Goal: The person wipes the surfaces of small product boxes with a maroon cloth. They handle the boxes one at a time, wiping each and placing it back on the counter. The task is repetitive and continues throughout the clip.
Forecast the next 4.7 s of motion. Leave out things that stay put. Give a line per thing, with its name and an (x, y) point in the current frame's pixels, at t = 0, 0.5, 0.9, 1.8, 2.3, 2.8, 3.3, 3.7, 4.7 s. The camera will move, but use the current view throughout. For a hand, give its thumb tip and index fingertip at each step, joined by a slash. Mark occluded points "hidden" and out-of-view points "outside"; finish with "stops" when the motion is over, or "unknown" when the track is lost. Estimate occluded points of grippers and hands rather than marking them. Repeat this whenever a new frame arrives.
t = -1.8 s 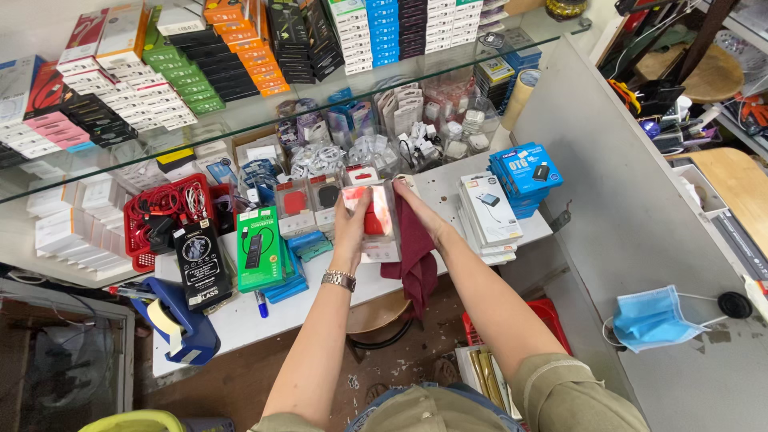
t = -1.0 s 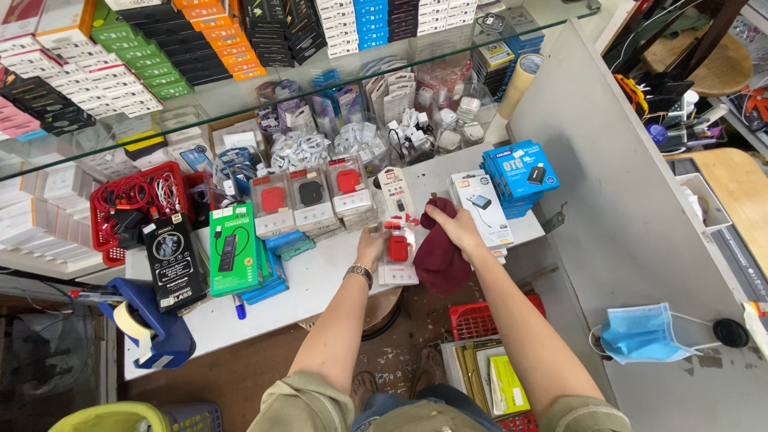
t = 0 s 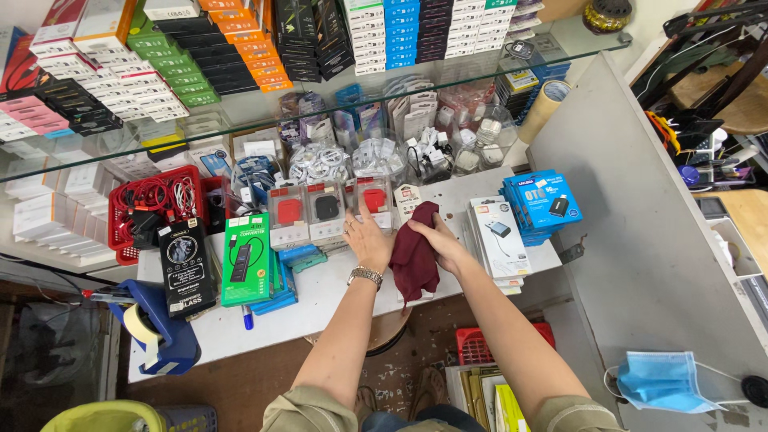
maroon cloth: (414, 258) (421, 264) (416, 260) (391, 253) (389, 258) (407, 260) (406, 266) (399, 261) (367, 268)
clear box with red earbud case: (374, 203) (393, 206) (366, 229) (359, 242) (367, 234) (386, 241) (369, 234) (343, 223) (336, 219)
left hand: (398, 231)/(357, 196) (404, 247)/(360, 202) (326, 196)/(364, 194) (356, 220)/(368, 209) (386, 253)/(338, 194) (396, 267)/(362, 199) (363, 213)/(368, 204) (298, 205)/(320, 194) (334, 208)/(341, 200)
right hand: (412, 222)/(416, 214) (408, 218)/(409, 203) (389, 228)/(402, 198) (379, 210)/(387, 191) (387, 208)/(380, 195) (401, 200)/(397, 189) (399, 199)/(386, 210) (397, 229)/(397, 216) (351, 229)/(355, 201)

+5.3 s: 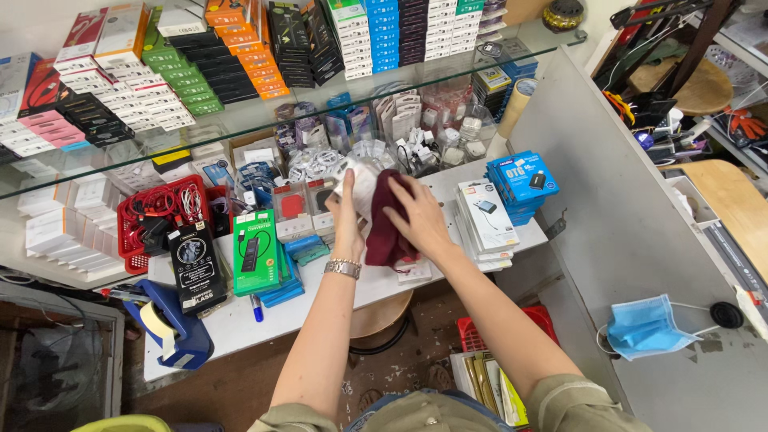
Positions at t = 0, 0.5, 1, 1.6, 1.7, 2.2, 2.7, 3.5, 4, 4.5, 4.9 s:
maroon cloth: (385, 226) (426, 207) (413, 240) (410, 238) (400, 240) (412, 252) (448, 223) (420, 217) (419, 228) (410, 222) (433, 229)
clear box with red earbud case: (360, 190) (362, 171) (376, 194) (375, 210) (370, 207) (385, 214) (404, 217) (417, 242) stops
clear box with black earbud case: (363, 193) (363, 193) (363, 193) (363, 193) (363, 193) (363, 193) (363, 193) (363, 193) (363, 193) (402, 198) (412, 212)
left hand: (349, 179)/(345, 189) (359, 189)/(354, 180) (382, 205)/(368, 179) (371, 183)/(345, 179) (380, 186)/(339, 182) (388, 209)/(384, 199) (393, 206)/(387, 194) (413, 201)/(412, 198) (373, 216)/(390, 196) (394, 222)/(405, 180) (408, 243)/(413, 192)
right hand: (391, 212)/(396, 184) (371, 198)/(367, 168) (407, 208)/(398, 189) (402, 198)/(403, 175) (391, 205)/(394, 178) (412, 199)/(410, 182) (459, 179)/(453, 167) (423, 175)/(429, 167) (422, 205)/(428, 198) (421, 202)/(419, 191) (440, 199)/(436, 196)

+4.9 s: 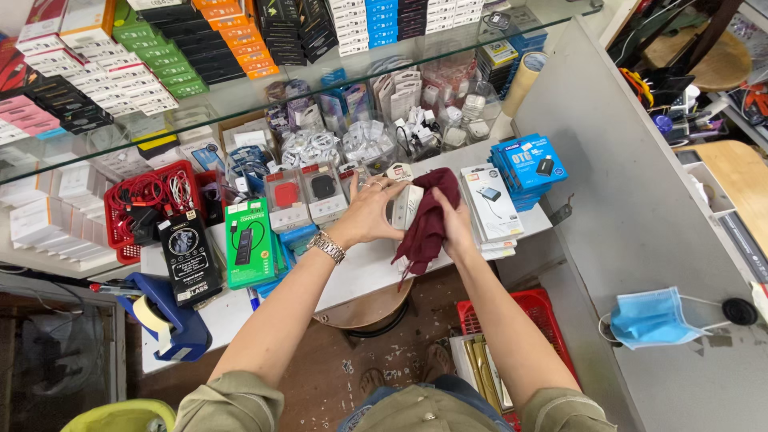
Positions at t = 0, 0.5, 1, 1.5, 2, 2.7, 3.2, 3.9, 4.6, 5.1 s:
maroon cloth: (428, 222) (421, 243) (385, 205) (417, 243) (390, 221) (409, 235) (425, 226) (397, 226) (416, 239) (420, 224)
clear box with black earbud case: (406, 206) (389, 203) (363, 220) (368, 218) (373, 203) (386, 221) (402, 229) (375, 209) (370, 213) (385, 216)
left hand: (402, 239)/(406, 185) (384, 222)/(339, 194) (335, 195)/(368, 184) (329, 198)/(357, 188) (380, 206)/(374, 186) (406, 237)/(377, 192) (414, 251)/(397, 201) (356, 186)/(363, 183) (328, 188)/(353, 179) (342, 182)/(377, 179)
right hand: (434, 191)/(431, 186) (434, 214)/(436, 204) (382, 221)/(393, 184) (424, 226)/(427, 213) (393, 194)/(393, 177) (404, 212)/(401, 189) (425, 191)/(414, 187) (394, 201)/(396, 191) (409, 226)/(419, 205) (417, 176)/(407, 177)

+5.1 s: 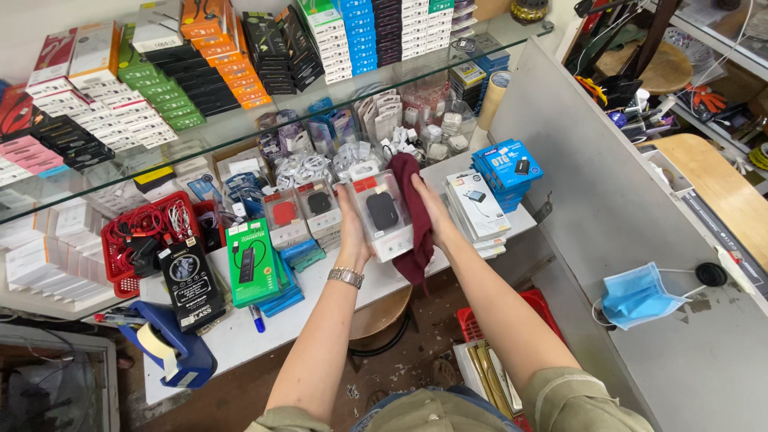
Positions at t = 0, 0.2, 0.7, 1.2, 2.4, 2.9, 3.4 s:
maroon cloth: (415, 222) (418, 227) (379, 238) (388, 209) (440, 247) (457, 227) (441, 221)
clear box with black earbud case: (383, 215) (384, 214) (357, 219) (367, 190) (391, 223) (406, 248) (400, 227)
left hand: (340, 185)/(372, 183) (343, 185)/(348, 190) (336, 183)/(360, 180) (357, 192)/(377, 187) (404, 204)/(362, 211) (402, 231)/(402, 240) (405, 216)/(385, 214)
right hand: (410, 176)/(401, 179) (406, 181)/(400, 181) (374, 232)/(385, 207) (384, 188)/(393, 171) (422, 220)/(432, 206) (447, 193)/(445, 192) (432, 186)/(428, 188)

